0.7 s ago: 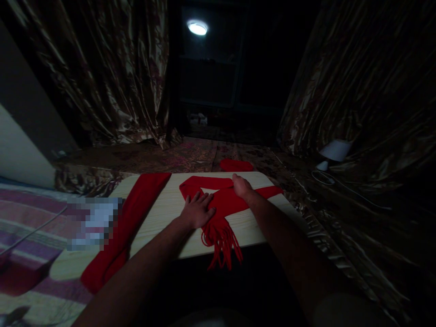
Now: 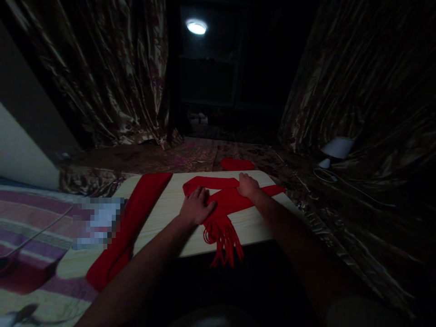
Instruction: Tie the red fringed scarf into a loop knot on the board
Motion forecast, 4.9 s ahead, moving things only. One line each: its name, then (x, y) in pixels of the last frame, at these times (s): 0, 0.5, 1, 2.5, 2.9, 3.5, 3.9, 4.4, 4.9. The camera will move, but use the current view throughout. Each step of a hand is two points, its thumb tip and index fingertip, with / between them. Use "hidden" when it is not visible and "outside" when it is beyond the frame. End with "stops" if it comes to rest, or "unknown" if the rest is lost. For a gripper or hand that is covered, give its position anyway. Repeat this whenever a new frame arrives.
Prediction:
red fringed scarf: (229, 200) (224, 200) (224, 200) (220, 202) (225, 201) (221, 195) (220, 198) (220, 201) (226, 199)
left hand: (213, 200)/(207, 190) (202, 193)/(198, 190) (200, 193)/(195, 191) (208, 207)/(210, 196) (208, 207)/(210, 197) (203, 202)/(205, 197) (206, 205)/(210, 194) (213, 211)/(214, 197) (214, 210)/(215, 197)

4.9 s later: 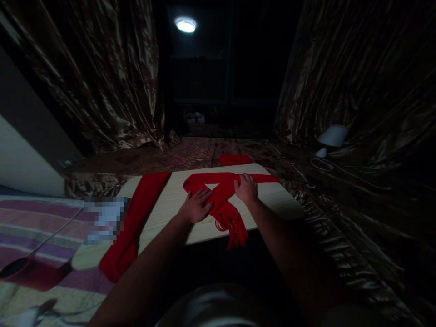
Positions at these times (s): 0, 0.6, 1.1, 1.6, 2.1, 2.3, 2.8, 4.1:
left hand: (212, 203)/(213, 191) (205, 204)/(210, 193) (210, 202)/(210, 193) (210, 202)/(210, 194) (210, 203)/(209, 193) (210, 203)/(210, 193) (210, 202)/(210, 193) (207, 201)/(211, 202)
right hand: (236, 181)/(239, 176) (230, 186)/(231, 181) (231, 185)/(233, 181) (232, 185)/(234, 181) (231, 184)/(233, 181) (231, 184)/(234, 181) (237, 181)/(235, 179) (263, 173)/(260, 173)

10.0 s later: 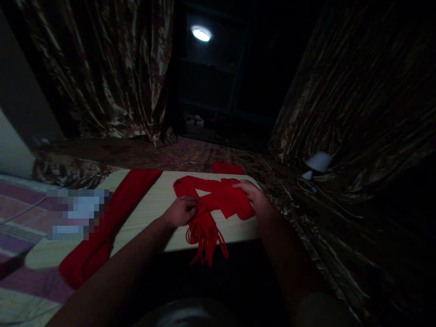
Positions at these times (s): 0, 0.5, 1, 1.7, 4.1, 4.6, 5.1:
right hand: (232, 187)/(233, 186) (258, 183)/(254, 179) (251, 189)/(251, 186) (240, 187)/(233, 185) (245, 182)/(243, 176) (237, 197)/(237, 198) (250, 192)/(253, 190)

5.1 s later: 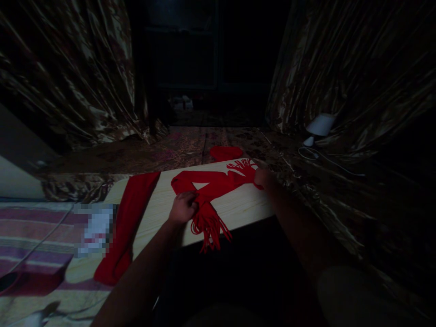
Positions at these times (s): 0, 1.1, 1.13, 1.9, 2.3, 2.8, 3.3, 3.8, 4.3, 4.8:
left hand: (194, 203)/(199, 196) (181, 201)/(181, 192) (178, 200)/(179, 192) (182, 200)/(183, 196) stops
right hand: (249, 176)/(252, 173) (228, 190)/(227, 180) stops

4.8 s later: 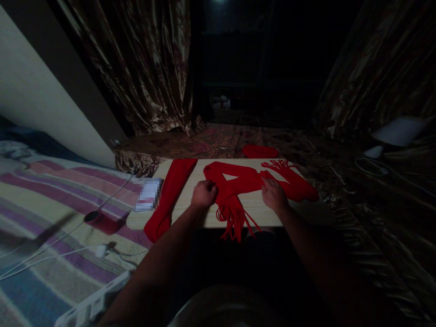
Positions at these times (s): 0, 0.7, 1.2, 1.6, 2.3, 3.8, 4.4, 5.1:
red fringed scarf: (246, 182) (246, 181) (245, 181) (245, 181) (246, 181) (239, 187) (238, 185) (232, 190)
left hand: (215, 187)/(216, 184) (215, 187)/(216, 184) (215, 186)/(215, 184) (215, 187)/(216, 184) (215, 186)/(216, 184) (225, 181)/(224, 171) (225, 181)/(223, 172) unknown
right hand: (264, 186)/(262, 177) (264, 186)/(262, 177) (264, 186)/(262, 177) (264, 187)/(261, 177) (263, 186)/(262, 177) (247, 178)/(248, 173) (246, 177)/(248, 173) (244, 195)/(234, 178)

